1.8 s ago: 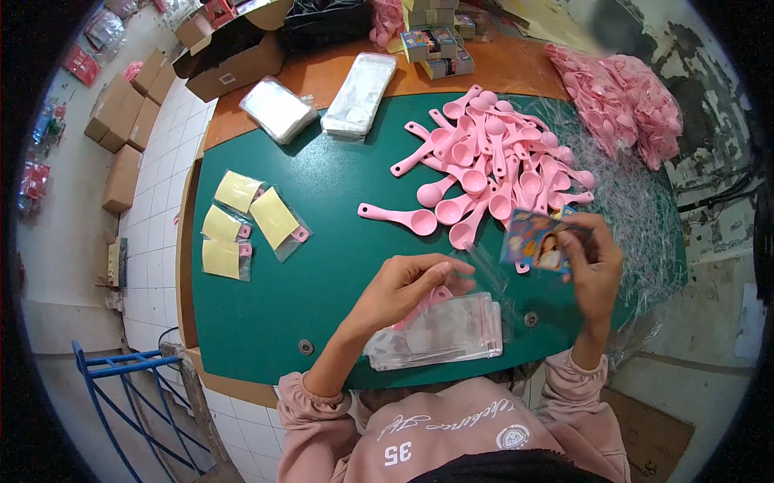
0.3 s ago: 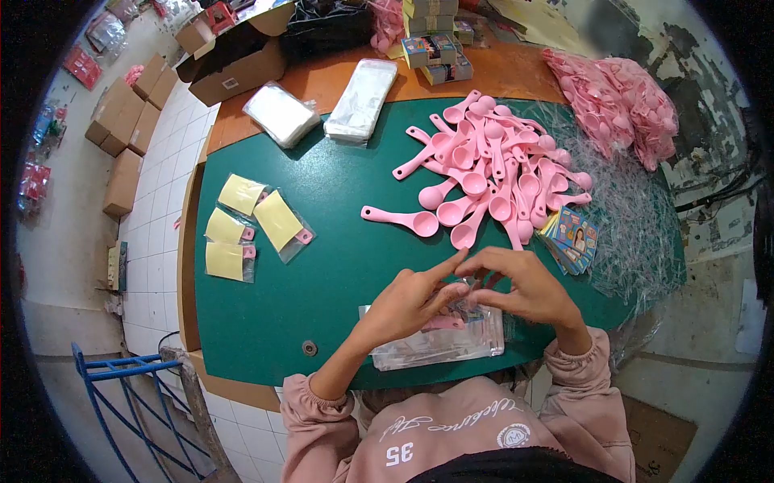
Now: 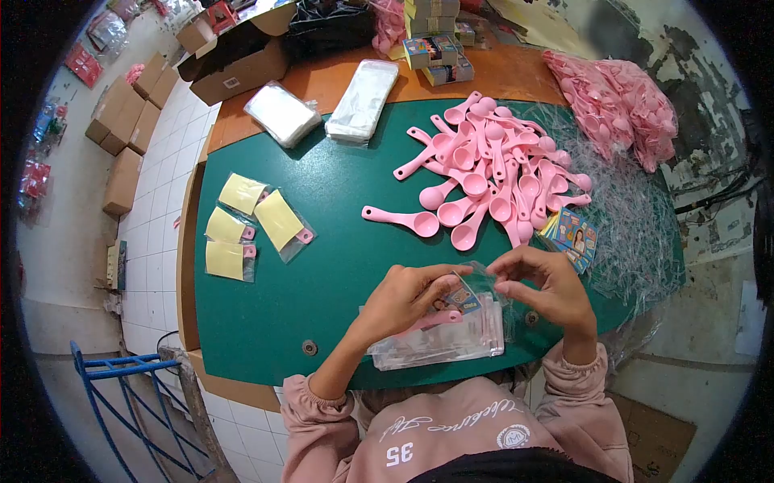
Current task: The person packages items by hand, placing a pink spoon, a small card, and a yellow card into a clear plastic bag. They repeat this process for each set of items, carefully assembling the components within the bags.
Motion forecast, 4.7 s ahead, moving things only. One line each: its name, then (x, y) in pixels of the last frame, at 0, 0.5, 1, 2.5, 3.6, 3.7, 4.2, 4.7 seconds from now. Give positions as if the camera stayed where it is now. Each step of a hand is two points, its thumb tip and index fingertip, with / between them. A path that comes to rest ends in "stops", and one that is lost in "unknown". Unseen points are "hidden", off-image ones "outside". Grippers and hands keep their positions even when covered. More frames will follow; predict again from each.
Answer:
pink plastic spoon: (435, 319) (442, 327) (450, 315) (438, 302) (438, 314) (441, 311) (441, 320) (446, 323)
printed card with yellow back: (457, 297) (459, 303) (445, 299) (417, 265) (411, 278) (411, 278) (416, 286) (417, 289)
clear plastic bag: (450, 302) (451, 309) (451, 303) (419, 281) (415, 293) (416, 292) (420, 298) (421, 299)
left hand: (454, 280)/(465, 263) (467, 300)/(453, 249) (445, 318)/(436, 256) (413, 342)/(389, 302) (419, 343)/(434, 307) (421, 342)/(437, 310) (400, 353)/(414, 339) (410, 341)/(406, 337)
right hand: (498, 289)/(489, 268) (472, 315)/(462, 295) (475, 303)/(469, 287) (440, 347)/(434, 325) (629, 200)/(633, 197) (633, 222)/(636, 212) (452, 337)/(448, 322) (448, 317)/(453, 312)

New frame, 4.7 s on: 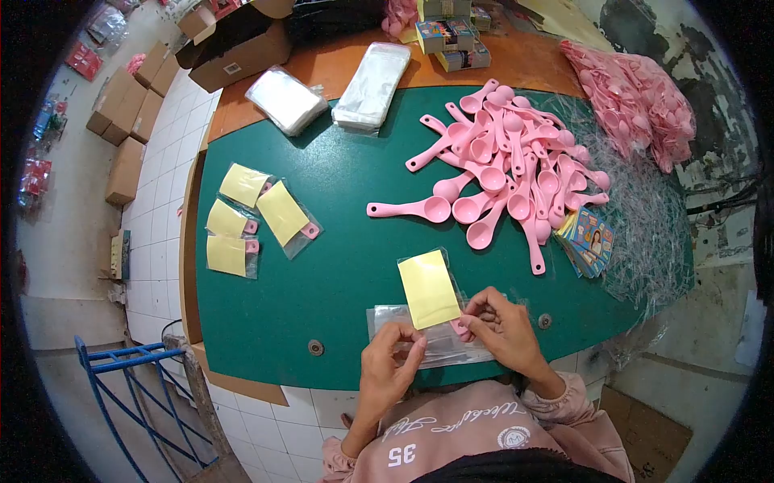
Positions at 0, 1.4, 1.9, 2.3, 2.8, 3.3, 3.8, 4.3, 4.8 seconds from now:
pink plastic spoon: (458, 326) (289, 216) stops
printed card with yellow back: (429, 289) (259, 215) stops
clear plastic bag: (433, 299) (268, 219) stops
pink plastic spoon: (530, 234) (528, 243) (542, 249) (527, 290) (520, 275) (505, 283) (473, 300) (417, 312) (417, 313)
printed card with yellow back: hidden hidden hidden hidden hidden hidden (588, 246) (591, 236) (636, 243)
clear plastic bag: hidden (435, 328) (435, 328) (442, 323) (442, 300) (441, 294) (451, 307) (432, 291) (433, 291)
left hand: (421, 343)/(417, 339) outside (469, 315)/(460, 291) (456, 306)/(454, 295) (454, 289)/(445, 275) (448, 280)/(452, 256) (464, 290)/(464, 302) (429, 262)/(452, 273) (434, 264)/(454, 275)
right hand: (462, 321)/(466, 316) (550, 258)/(550, 238) (574, 264)/(581, 251) (574, 278)/(572, 254) (557, 278)/(558, 264) (539, 277)/(538, 255) (502, 288)/(515, 268) (605, 243)/(614, 236) (657, 235)/(656, 229)

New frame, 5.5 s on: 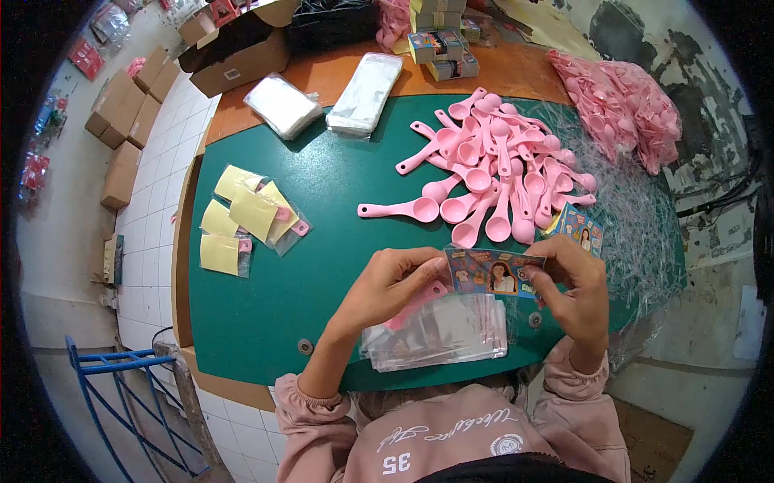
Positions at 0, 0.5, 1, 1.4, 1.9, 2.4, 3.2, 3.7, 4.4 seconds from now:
pink plastic spoon: (416, 302) (442, 320) (443, 295) (455, 278) (445, 299) (441, 310) (441, 311) (445, 323) (449, 328)
printed card with yellow back: (493, 273) (471, 297) (447, 281) (453, 264) (424, 259) (422, 269) (427, 267) (432, 281) (429, 289)
clear plastic bag: (426, 297) (449, 305) (448, 285) (465, 274) (429, 275) (425, 285) (427, 284) (432, 298) (431, 302)
left hand: (443, 262)/(441, 280) (473, 295)/(481, 269) (416, 304)/(429, 248) (422, 294)/(414, 242) (418, 343)/(401, 300) (420, 342)/(400, 295) (433, 347)/(434, 339) (416, 367)/(421, 348) (422, 349)/(415, 344)
right hand: (531, 272)/(531, 258) (501, 299)/(500, 282) (497, 284)/(499, 266) (479, 285)/(488, 272) (443, 354)/(438, 337) (441, 362)/(438, 349) (458, 343)/(449, 309) (458, 338)/(454, 321) (463, 345)/(465, 332)

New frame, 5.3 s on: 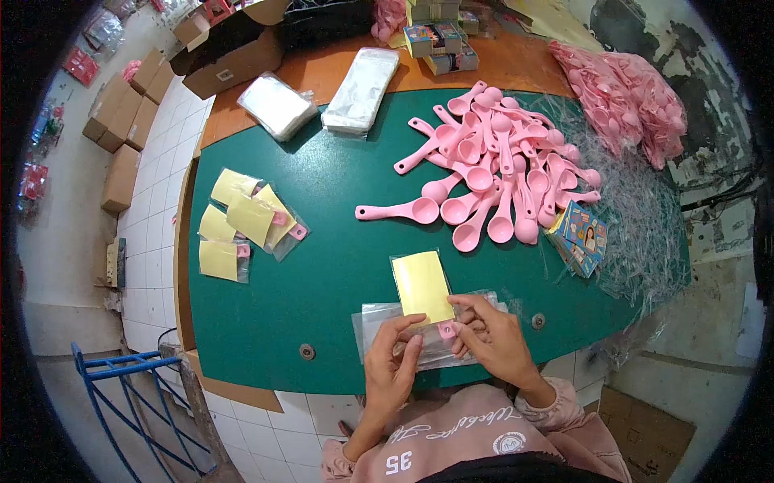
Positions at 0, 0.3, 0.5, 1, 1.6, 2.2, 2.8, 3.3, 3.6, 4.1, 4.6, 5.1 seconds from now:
printed card with yellow back: (250, 217) (250, 217) (232, 212) hidden hidden hidden hidden hidden hidden hidden hidden hidden
clear plastic bag: (259, 221) (259, 221) (236, 215) hidden hidden hidden hidden hidden hidden hidden hidden hidden
pink plastic spoon: (446, 328) (310, 262) (279, 239) hidden hidden hidden hidden hidden hidden hidden hidden hidden
printed card with yellow back: (422, 287) (284, 227) (276, 198) (190, 188) hidden hidden hidden hidden hidden hidden hidden hidden
clear plastic bag: (424, 297) (287, 236) (275, 209) (192, 196) hidden hidden hidden hidden hidden hidden hidden hidden
pink plastic spoon: (476, 221) (474, 223) (475, 222) (475, 224) (498, 220) (507, 307) (504, 256) (478, 277) (471, 274) (404, 282) (418, 285) (423, 289)
printed card with yellow back: hidden hidden hidden hidden hidden (590, 239) (590, 239) (590, 239) (590, 239) (580, 233) (580, 223) (521, 241)
clear plastic bag: hidden hidden hidden hidden (423, 328) (431, 325) (422, 305) (426, 305) (444, 282) (421, 272) (441, 272) (440, 282)
left hand: (421, 340)/(418, 321) (298, 272)/(287, 245) (293, 251)/(276, 215) (213, 218)/(195, 196) (328, 252)/(325, 237) (454, 300)/(448, 294) (439, 270)/(432, 248) (453, 274)/(456, 253) (451, 265)/(462, 266) (432, 229)/(447, 233) (450, 243)/(461, 245) (459, 249)/(466, 256)
right hand: (455, 330)/(452, 310) (494, 237)/(481, 219) (495, 229)/(477, 212) (490, 227)/(476, 213) (507, 238)/(498, 221) (514, 302)/(524, 276) (543, 249)/(553, 241) (509, 256)/(527, 248) (504, 253)/(517, 246) (601, 230)/(617, 217) (610, 222)/(613, 211) (559, 236)/(559, 226)

